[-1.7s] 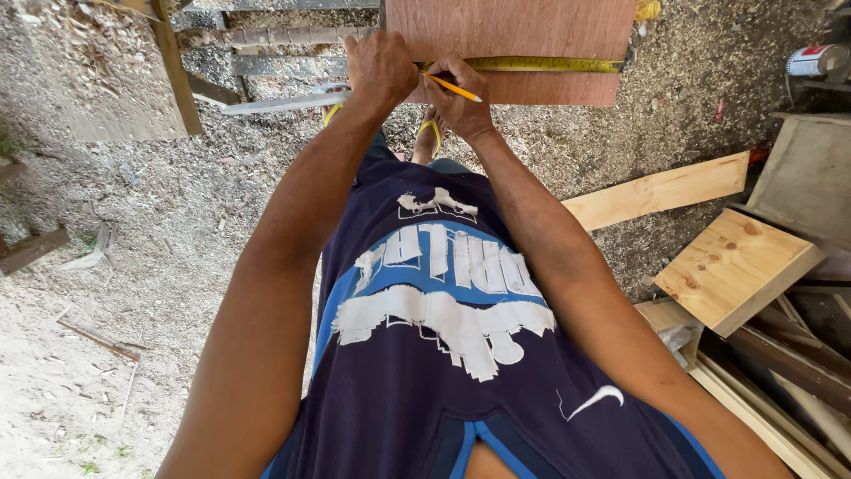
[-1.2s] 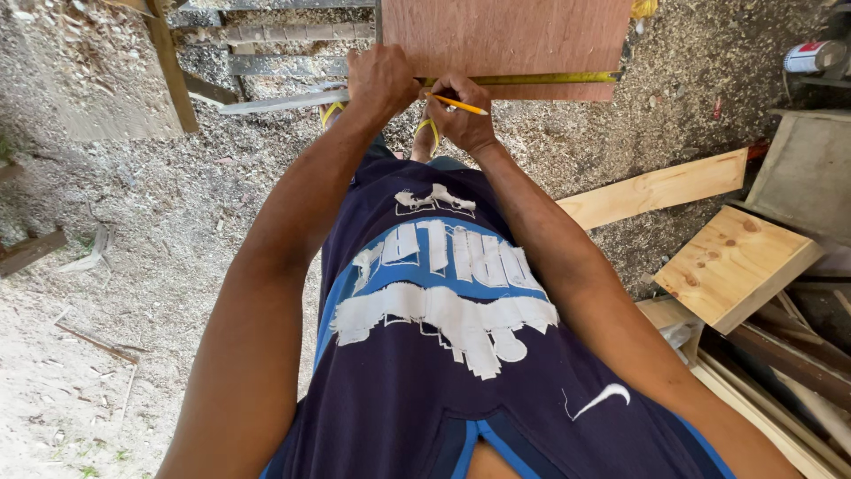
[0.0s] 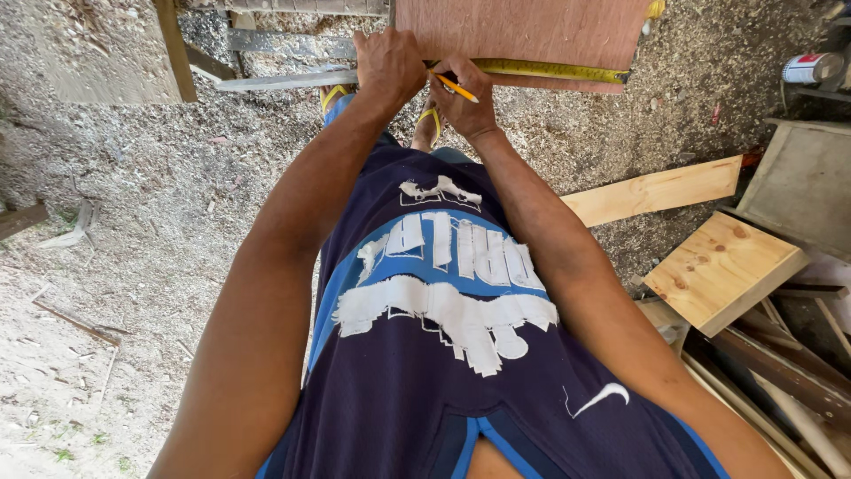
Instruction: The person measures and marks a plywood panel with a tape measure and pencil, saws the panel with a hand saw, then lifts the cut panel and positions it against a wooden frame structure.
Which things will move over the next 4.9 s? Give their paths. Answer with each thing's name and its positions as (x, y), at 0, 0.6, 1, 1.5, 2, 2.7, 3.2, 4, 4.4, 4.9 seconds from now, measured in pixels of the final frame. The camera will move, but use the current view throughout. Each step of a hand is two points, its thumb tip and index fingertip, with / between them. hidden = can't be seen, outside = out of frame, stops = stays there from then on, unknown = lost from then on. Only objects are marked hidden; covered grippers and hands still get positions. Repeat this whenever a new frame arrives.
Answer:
tape measure with yellow blade: (516, 68) (515, 63) (514, 60) (514, 57) (518, 59) (417, 6) (362, 23) (401, 30) (437, 95) (452, 132)
orange pencil: (456, 88) (457, 82) (456, 81) (458, 75) (476, 72) (490, 61) (475, 50) outside (432, 11) (430, 55)
left hand: (408, 58)/(406, 60) (408, 57)/(404, 59) (414, 57)/(403, 59) (411, 52)/(404, 53) (406, 49)/(401, 54) (397, 28)/(363, 36) (353, 39)/(335, 65) (400, 52)/(383, 87) (431, 89)/(433, 101) (438, 107)/(445, 121)
right hand: (428, 76)/(440, 70) (428, 73)/(440, 68) (427, 72)/(437, 67) (427, 63)/(440, 61) (445, 63)/(456, 61) (457, 53)/(469, 54) (441, 42)/(447, 57) outside/(413, 15) (415, 41)/(437, 53) (419, 87)/(444, 86)

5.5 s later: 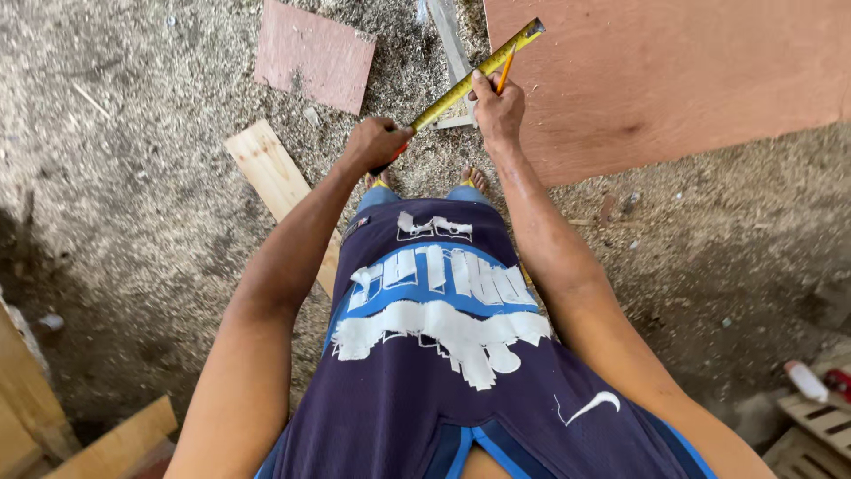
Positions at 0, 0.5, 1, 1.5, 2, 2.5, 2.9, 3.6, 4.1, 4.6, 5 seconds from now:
tape measure with yellow blade: (412, 130) (469, 161) (501, 133) (529, 109) (549, 105) (503, 60) (427, 21) outside outside outside hidden
orange pencil: (505, 71) (509, 96) (551, 78) (584, 46) (573, 59) (514, 31) outside outside outside outside hidden
left hand: (414, 130)/(397, 143) (475, 123)/(475, 143) (491, 93)/(503, 109) (530, 66)/(526, 91) (536, 66)/(536, 80) (500, 42)/(491, 38) (411, 4)/outside outside outside outside outside
right hand: (474, 67)/(473, 89) (483, 96)/(486, 110) (542, 46)/(513, 66) (571, 14)/(557, 62) (562, 62)/(549, 67) (496, 77)/(510, 25) (413, 18)/(440, 10) outside outside outside outside

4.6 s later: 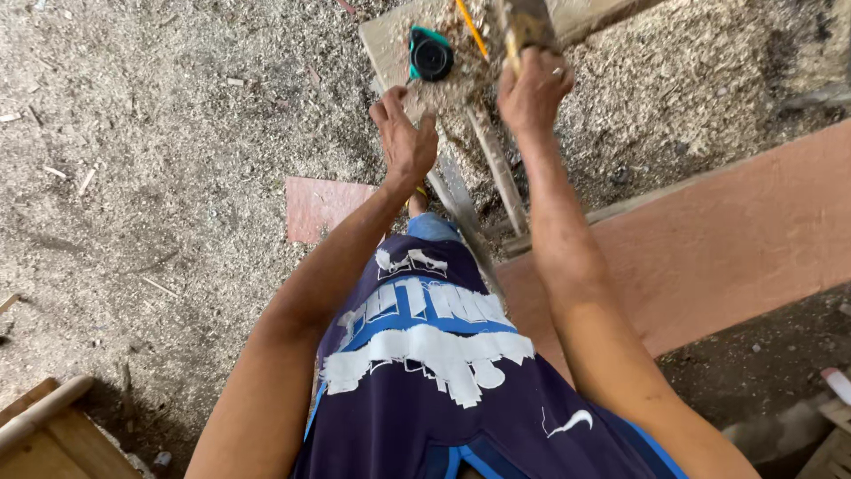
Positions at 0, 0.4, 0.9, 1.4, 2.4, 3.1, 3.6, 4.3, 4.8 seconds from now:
hand saw with wooden handle: (525, 23) (579, 188) (536, 275) (528, 308) (522, 297) (524, 297) (523, 301) (522, 299) (525, 307)
left hand: (430, 116)/(401, 91) (460, 207)/(452, 201) (490, 236)/(479, 223) (479, 233)/(482, 231) (483, 232)/(478, 238) (476, 226)/(477, 234) (475, 228)/(479, 237) (484, 229)/(482, 233) (483, 228)/(476, 232)
right hand: (503, 51)/(519, 51) (566, 204)/(564, 203) (547, 344)/(540, 348) (553, 366)/(555, 358) (549, 355)/(550, 333) (550, 355)/(553, 333) (548, 357)/(551, 337) stops

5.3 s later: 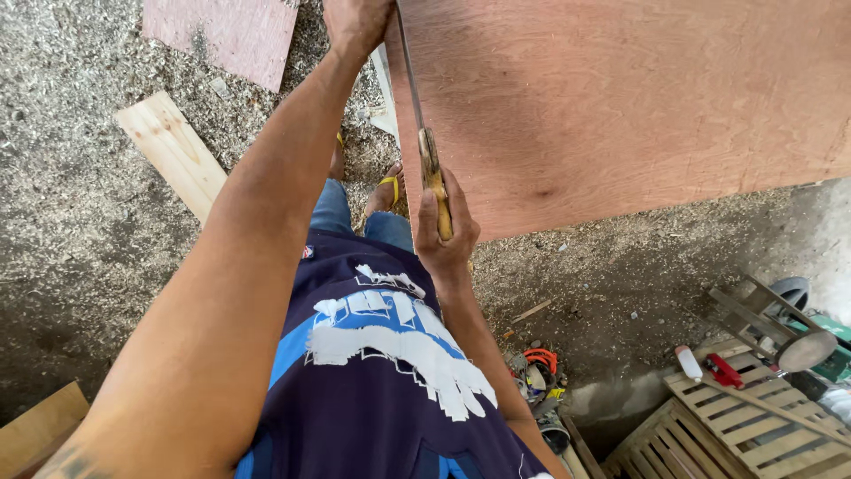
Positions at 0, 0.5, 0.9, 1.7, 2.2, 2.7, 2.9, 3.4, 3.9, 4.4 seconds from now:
hand saw with wooden handle: (420, 120) (421, 123) (425, 130) (421, 109) (417, 71) (426, 122) (415, 73) (417, 78) (426, 105) (451, 24)
right hand: (430, 184)/(443, 158) (432, 184)/(442, 159) (436, 192)/(446, 164) (430, 173)/(437, 149) (424, 134)/(436, 106) (438, 187)/(446, 158) (430, 147)/(436, 121) (431, 155)/(434, 128) (439, 167)/(444, 145) (469, 105)/(471, 70)

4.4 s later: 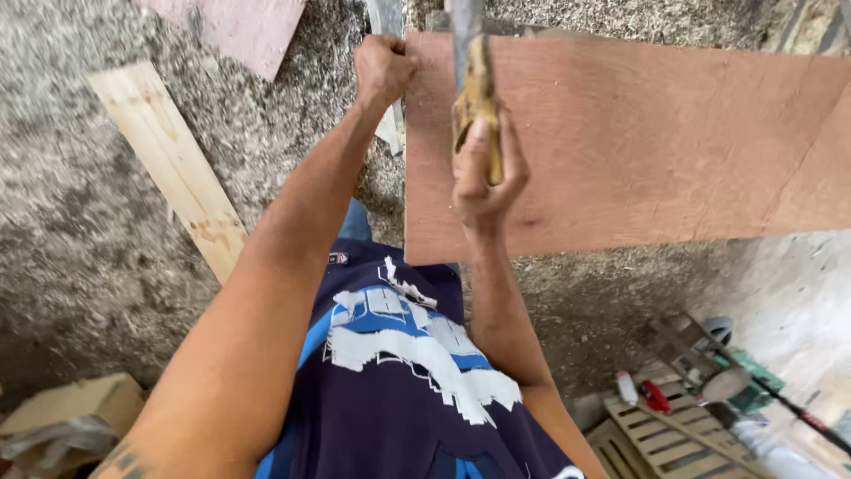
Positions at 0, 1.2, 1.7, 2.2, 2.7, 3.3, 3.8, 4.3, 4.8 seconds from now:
large reddish plywood panel: (632, 144) (632, 144) (578, 173) (507, 160) stops
hand saw with wooden handle: (473, 60) (468, 102) (463, 87) (485, 50) (451, 29) (430, 49) stops
left hand: (409, 62)/(409, 58) (417, 140)/(396, 141) (370, 135)/(366, 137) (352, 40)/(357, 50) (342, 46)/(340, 50) (340, 50)/(326, 46) (341, 42)/(332, 48) (341, 50)/(331, 49) (345, 50)/(339, 54)
right hand: (480, 134)/(485, 103) (516, 143)/(504, 110) (511, 117)/(501, 84) (544, 73)/(531, 39) (514, 41)/(492, 15) (488, 58)/(467, 33) stops

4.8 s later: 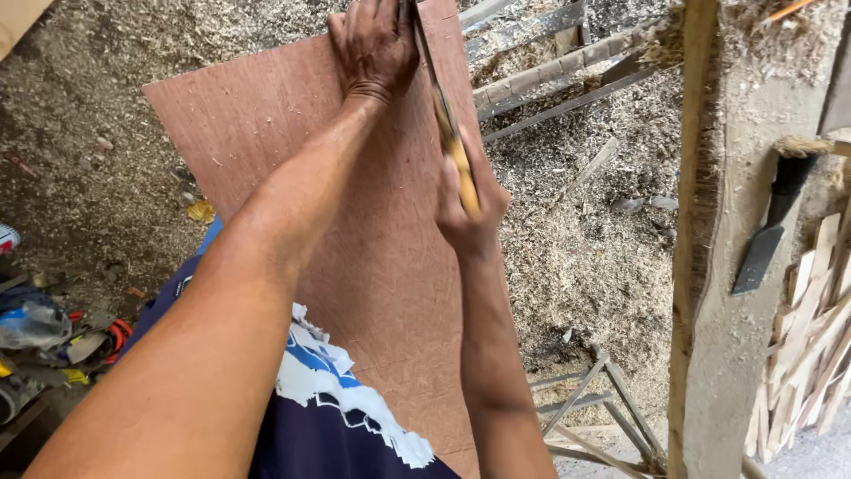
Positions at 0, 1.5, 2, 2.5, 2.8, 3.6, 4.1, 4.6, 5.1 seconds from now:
large reddish plywood panel: (370, 233) (370, 233) (370, 233) (370, 233) (429, 304) (370, 169) outside hidden hidden
hand saw with wooden handle: (437, 90) (644, 192) (674, 145) hidden hidden (832, 63) stops
right hand: (455, 168)/(467, 136) (599, 253)/(632, 244) (649, 135)/(706, 139) unknown

